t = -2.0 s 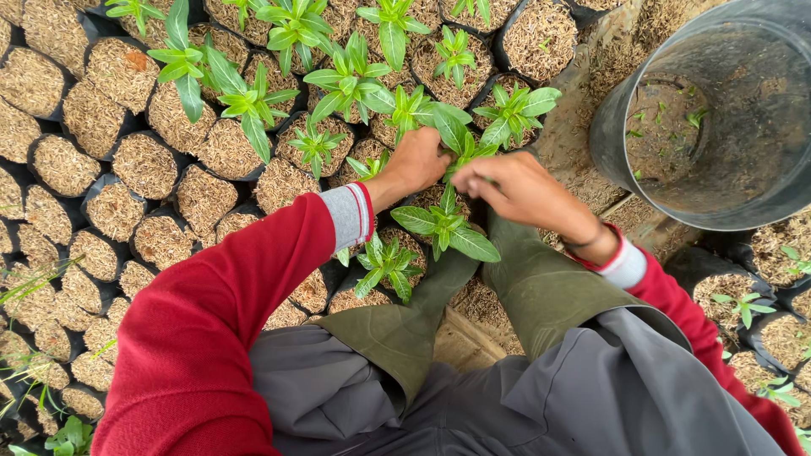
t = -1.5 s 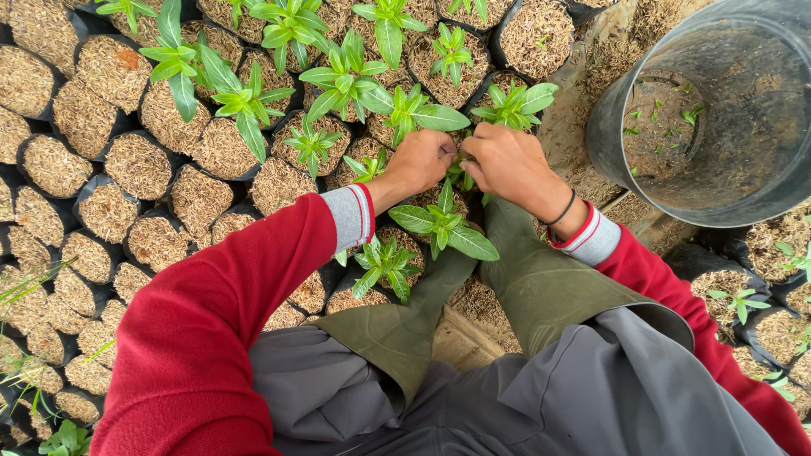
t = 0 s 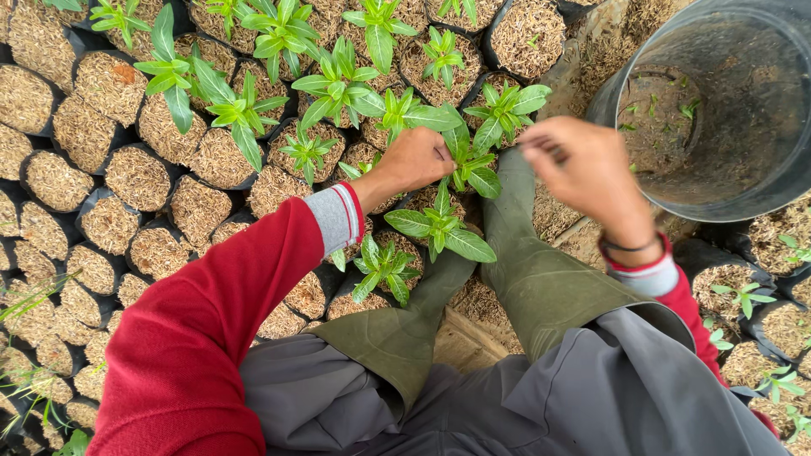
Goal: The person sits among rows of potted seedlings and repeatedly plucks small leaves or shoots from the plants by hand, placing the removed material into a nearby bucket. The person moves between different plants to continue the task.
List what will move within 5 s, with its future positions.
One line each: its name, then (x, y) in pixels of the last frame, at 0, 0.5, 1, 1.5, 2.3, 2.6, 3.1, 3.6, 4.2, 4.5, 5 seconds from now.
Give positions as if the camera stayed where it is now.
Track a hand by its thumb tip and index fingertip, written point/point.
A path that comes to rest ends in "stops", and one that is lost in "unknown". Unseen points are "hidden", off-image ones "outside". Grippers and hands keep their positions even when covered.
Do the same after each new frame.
left hand: (452, 166)/(446, 163) (454, 163)/(452, 159) (457, 162)/(456, 156) (454, 162)/(456, 156) (433, 191)/(453, 184) (427, 185)/(444, 181) (438, 135)/(440, 125) (446, 131)/(445, 127) (376, 110)/(378, 127) (395, 152)/(418, 128) (386, 114)/(400, 92)
right hand: (528, 152)/(529, 140) (472, 165)/(472, 155) (466, 157)/(471, 152) (471, 158)/(473, 153) (490, 162)/(484, 154) (470, 163)/(465, 150) (504, 168)/(493, 164) (527, 134)/(505, 124) (430, 153)/(410, 150) (446, 151)/(422, 148) (421, 111)/(405, 105)

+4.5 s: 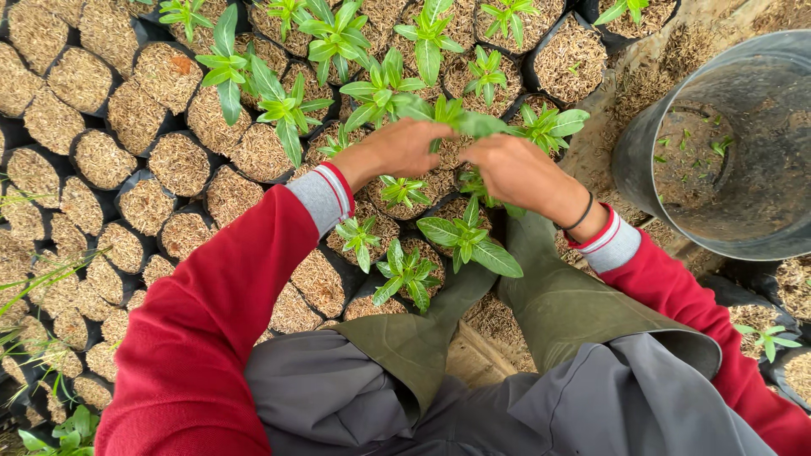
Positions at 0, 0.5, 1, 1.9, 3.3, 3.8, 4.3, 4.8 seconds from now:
left hand: (431, 158)/(456, 138) (427, 121)/(443, 102) (421, 113)/(433, 94) (420, 153)/(430, 148) (416, 149)/(426, 146) (419, 149)/(425, 145) (419, 150)/(426, 145) (355, 83)/(361, 77)
right hand: (483, 162)/(460, 157) (462, 122)/(447, 115) (490, 101)/(472, 92) (445, 134)/(437, 122) (449, 134)/(436, 107) (444, 132)/(440, 108) (442, 125)/(445, 112) (743, 67)/(746, 61)

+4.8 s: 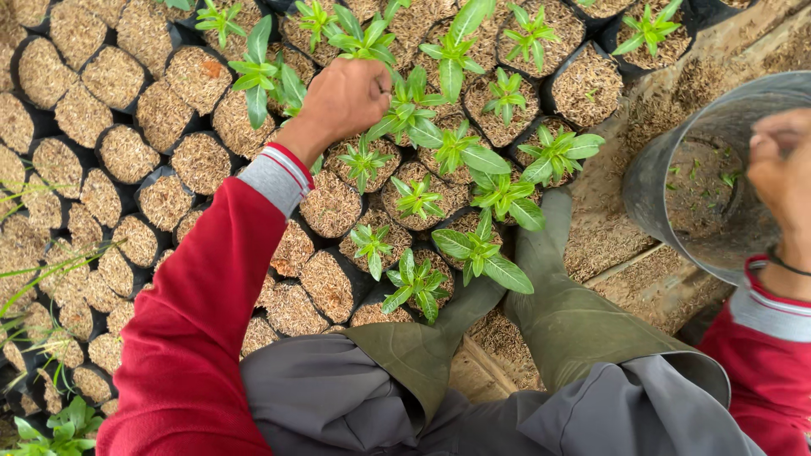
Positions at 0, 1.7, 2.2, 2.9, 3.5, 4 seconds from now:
left hand: (380, 92)/(386, 87) (399, 124)/(396, 115) (387, 95)/(371, 87) (407, 109)/(394, 91) (407, 115)/(406, 109) (393, 90)/(391, 92)
right hand: (755, 103)/(758, 96) (502, 63)/(504, 63) (758, 92)/(759, 81) (414, 101)/(400, 80) (421, 99)/(419, 90) (461, 52)/(459, 50)

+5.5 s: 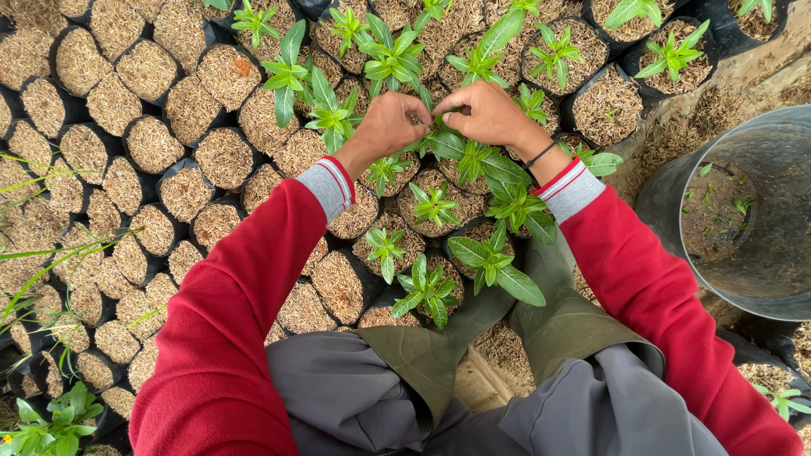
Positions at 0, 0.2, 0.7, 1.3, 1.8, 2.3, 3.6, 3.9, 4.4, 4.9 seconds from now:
left hand: (423, 129)/(428, 122) (423, 129)/(427, 123) (398, 100)/(399, 101) (379, 84)/(380, 80) (373, 66)/(372, 70) (400, 96)/(396, 105) (399, 87)/(398, 95) (394, 87)/(393, 99) (388, 69)/(394, 73) (393, 85)/(391, 71)
right hand: (448, 120)/(438, 112) (451, 114)/(435, 101) (761, 106)/(754, 87) (580, 53)/(571, 45) (427, 96)/(393, 92) (421, 67)/(411, 80) (422, 57)/(405, 63) (410, 94)/(405, 76) (407, 94)/(417, 92) (402, 78)/(405, 70)

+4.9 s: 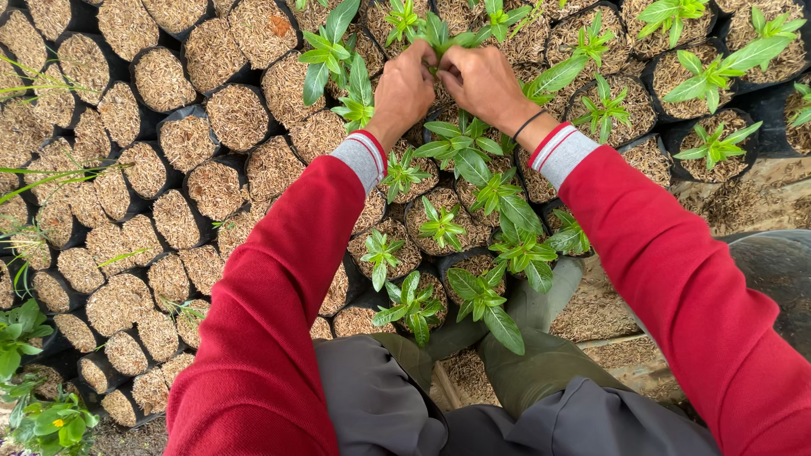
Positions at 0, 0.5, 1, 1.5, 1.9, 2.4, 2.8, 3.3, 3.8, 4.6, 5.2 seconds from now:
bunch of small green shoots: hidden hidden hidden (514, 31) hidden hidden hidden hidden (513, 11) hidden hidden
left hand: (427, 77)/(430, 63) (428, 82)/(418, 61) (419, 70)/(420, 63) (426, 77)/(423, 76) (422, 83)/(428, 74) (424, 67)/(414, 62) (427, 68)/(421, 61) (427, 78)/(424, 66) (460, 73)/(458, 43) (432, 68)/(427, 46) (431, 89)/(444, 73)
right hand: (441, 76)/(445, 67) (450, 74)/(451, 72) (472, 45)/(473, 49) outside/(502, 9) (433, 63)/(428, 58) (445, 78)/(441, 61) (447, 72)/(450, 70) (447, 62)/(440, 63) outside (472, 48)/(466, 42) (476, 79)/(464, 70)

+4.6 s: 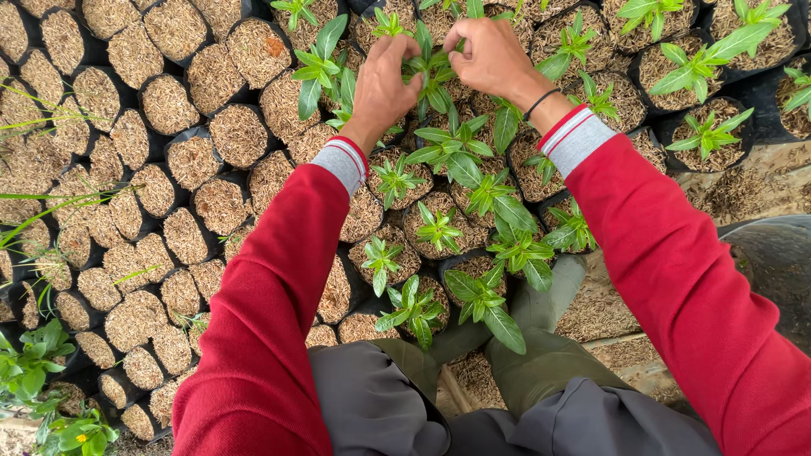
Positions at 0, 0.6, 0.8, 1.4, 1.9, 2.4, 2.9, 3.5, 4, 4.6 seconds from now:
left hand: (420, 77)/(413, 56) (420, 97)/(431, 82) (416, 96)/(426, 88) (418, 68)/(409, 52) (427, 79)/(409, 62) (428, 83)/(416, 69) (417, 72)/(417, 69) (421, 73)/(421, 73) (417, 71)/(419, 70) (413, 61)/(412, 58)
right hand: (457, 56)/(451, 51) (463, 85)/(451, 77) (450, 64)/(445, 56) (434, 97)/(434, 97) (437, 77)/(441, 75) (437, 74)/(432, 73) (441, 84)/(439, 84) (441, 88)/(436, 80) (442, 86)/(439, 82) (518, 84)/(523, 84)

